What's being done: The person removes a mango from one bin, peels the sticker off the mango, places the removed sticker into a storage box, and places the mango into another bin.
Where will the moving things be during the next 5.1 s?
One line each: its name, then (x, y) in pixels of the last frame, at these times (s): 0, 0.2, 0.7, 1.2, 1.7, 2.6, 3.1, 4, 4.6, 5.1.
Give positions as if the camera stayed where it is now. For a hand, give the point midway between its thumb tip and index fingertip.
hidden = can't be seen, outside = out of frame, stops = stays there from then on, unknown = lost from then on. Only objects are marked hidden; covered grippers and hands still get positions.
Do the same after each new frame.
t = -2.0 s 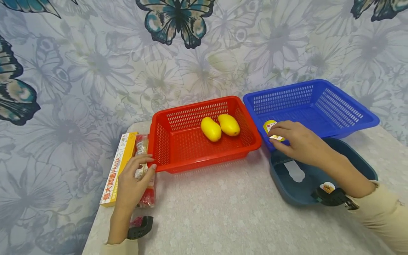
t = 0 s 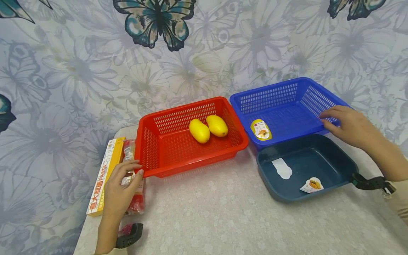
right hand: (316, 121) (321, 119) (331, 117) (340, 115) (343, 116) stops

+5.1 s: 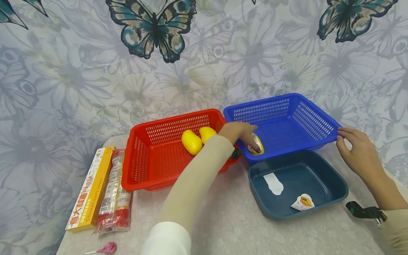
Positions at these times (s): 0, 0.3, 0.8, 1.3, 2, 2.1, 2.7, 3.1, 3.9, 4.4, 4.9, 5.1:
yellow mango: (256, 145) (258, 146) (269, 140) (260, 131) (245, 142) (243, 145) (234, 162) (228, 182) (221, 205) (223, 211) (220, 217) (220, 217)
white fruit sticker: (256, 143) (259, 147) (269, 138) (259, 129) (242, 142) (239, 144) (230, 163) (224, 182) (217, 206) (220, 212) (217, 217) (218, 215)
left hand: (255, 138) (255, 147) (264, 137) (258, 129) (243, 140) (242, 142) (233, 159) (227, 178) (222, 201) (221, 208) (216, 214) (217, 213)

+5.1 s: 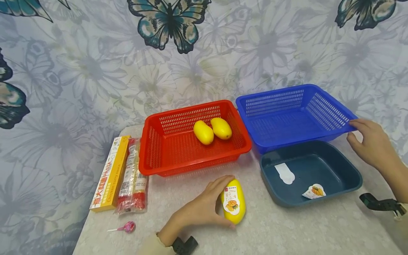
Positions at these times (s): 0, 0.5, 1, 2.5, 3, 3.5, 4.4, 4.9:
white fruit sticker: (231, 200) (234, 199) (233, 200) (232, 187) (262, 150) (304, 153) (321, 169) (321, 169)
right hand: (345, 128) (290, 146) (251, 181) (235, 189) (268, 154) (305, 149) (286, 148) (262, 149)

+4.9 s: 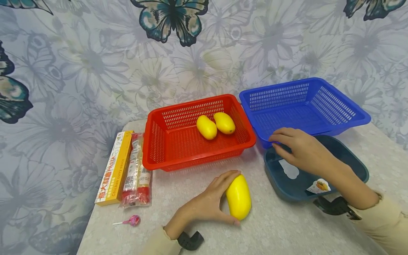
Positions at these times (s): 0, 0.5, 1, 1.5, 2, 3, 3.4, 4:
yellow mango: (239, 198) (239, 197) (238, 196) (223, 174) (204, 151) (188, 106) (190, 112) (192, 132)
left hand: (234, 197) (234, 197) (234, 196) (218, 175) (200, 151) (184, 105) (188, 110) (188, 129)
right hand: (267, 145) (250, 145) (244, 147) stops

